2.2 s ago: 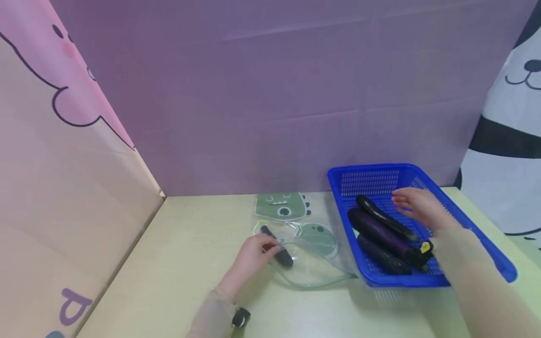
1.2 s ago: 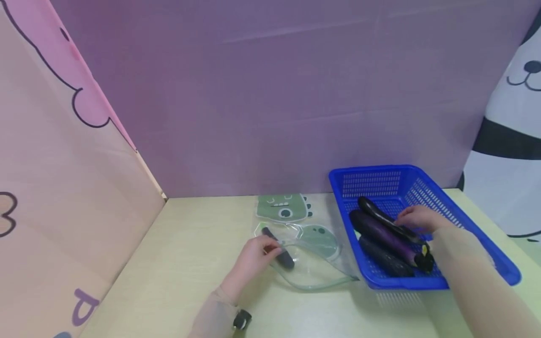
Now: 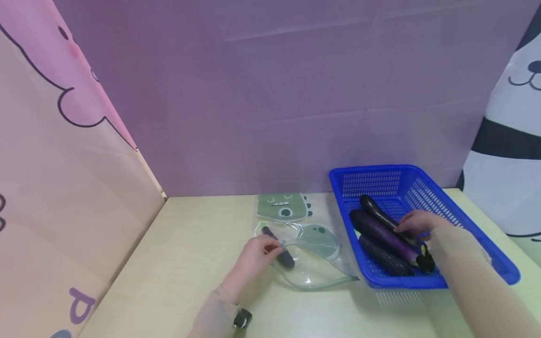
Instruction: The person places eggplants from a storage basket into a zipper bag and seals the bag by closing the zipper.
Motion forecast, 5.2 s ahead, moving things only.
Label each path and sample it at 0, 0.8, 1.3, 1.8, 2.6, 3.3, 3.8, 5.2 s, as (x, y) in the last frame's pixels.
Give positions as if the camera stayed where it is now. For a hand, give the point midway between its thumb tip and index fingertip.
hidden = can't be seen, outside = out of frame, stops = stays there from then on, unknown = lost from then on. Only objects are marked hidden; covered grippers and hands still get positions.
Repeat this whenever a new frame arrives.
slender glossy dark eggplant: (386, 219) (387, 219) (386, 220) (386, 219) (390, 219) (390, 218) (389, 208) (380, 195)
right hand: (399, 229) (398, 232) (401, 229) (400, 228) (401, 230) (401, 232) (392, 223) (387, 208)

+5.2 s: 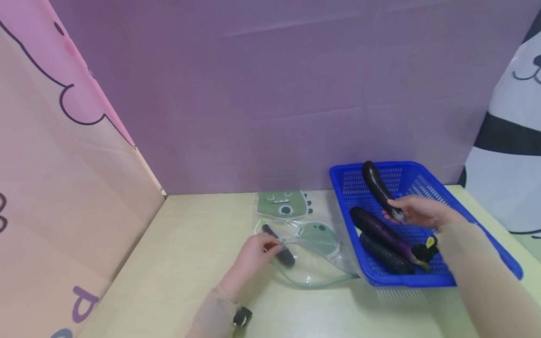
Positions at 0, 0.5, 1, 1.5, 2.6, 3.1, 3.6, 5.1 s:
slender glossy dark eggplant: (381, 192) (383, 190) (380, 189) (378, 187) (340, 201) (324, 222) (312, 252) (316, 286)
right hand: (388, 205) (389, 203) (387, 202) (385, 201) (353, 219) (341, 240) (332, 269) (330, 308)

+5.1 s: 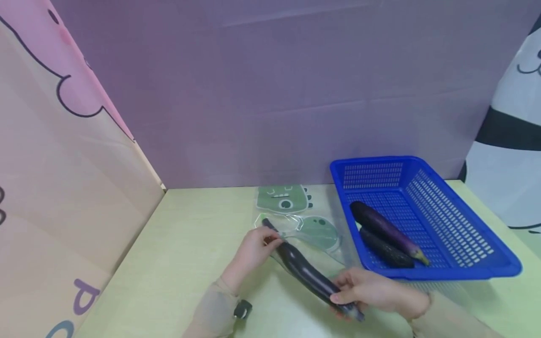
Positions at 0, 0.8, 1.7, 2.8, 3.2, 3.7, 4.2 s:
slender glossy dark eggplant: (315, 280) (318, 277) (313, 260) (305, 250) (299, 247) (291, 241) (285, 237)
right hand: (329, 301) (327, 295) (322, 265) (312, 252) (305, 254) (296, 253) (289, 248)

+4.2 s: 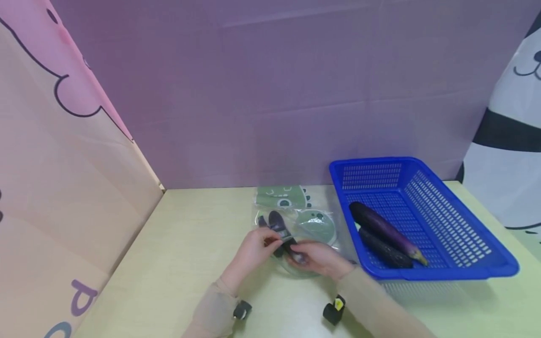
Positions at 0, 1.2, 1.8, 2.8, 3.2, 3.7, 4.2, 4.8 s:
slender glossy dark eggplant: (285, 238) (275, 227) (274, 224) (273, 224) (273, 223) (275, 223) stops
right hand: (288, 249) (282, 239) (283, 237) (280, 240) (282, 241) (283, 247) (291, 252) (295, 249)

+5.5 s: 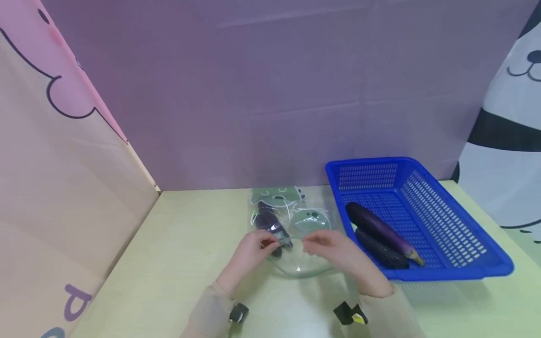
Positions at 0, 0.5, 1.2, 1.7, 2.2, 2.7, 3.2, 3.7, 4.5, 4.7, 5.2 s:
large purple eggplant with yellowish stem: (383, 231) (383, 231) (383, 231) (383, 231) (383, 231) (383, 231) (383, 231) (383, 231) (383, 232) (383, 231) (382, 217)
right hand: (305, 241) (328, 227) (356, 207) (364, 199) (374, 200) (380, 209) (382, 219) (381, 222) (376, 227) (378, 226) (378, 215)

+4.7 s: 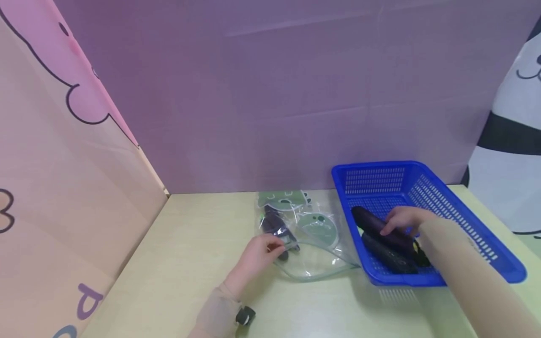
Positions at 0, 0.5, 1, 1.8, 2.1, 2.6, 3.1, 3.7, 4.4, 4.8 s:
large purple eggplant with yellowish stem: (390, 235) (388, 220) (386, 211) (387, 202) (389, 201) (391, 198) (391, 196) (374, 194) (354, 203) (340, 216)
right hand: (385, 230) (384, 219) (385, 205) (386, 192) (390, 188) (390, 188) (391, 185) (375, 181) (354, 191) (334, 203)

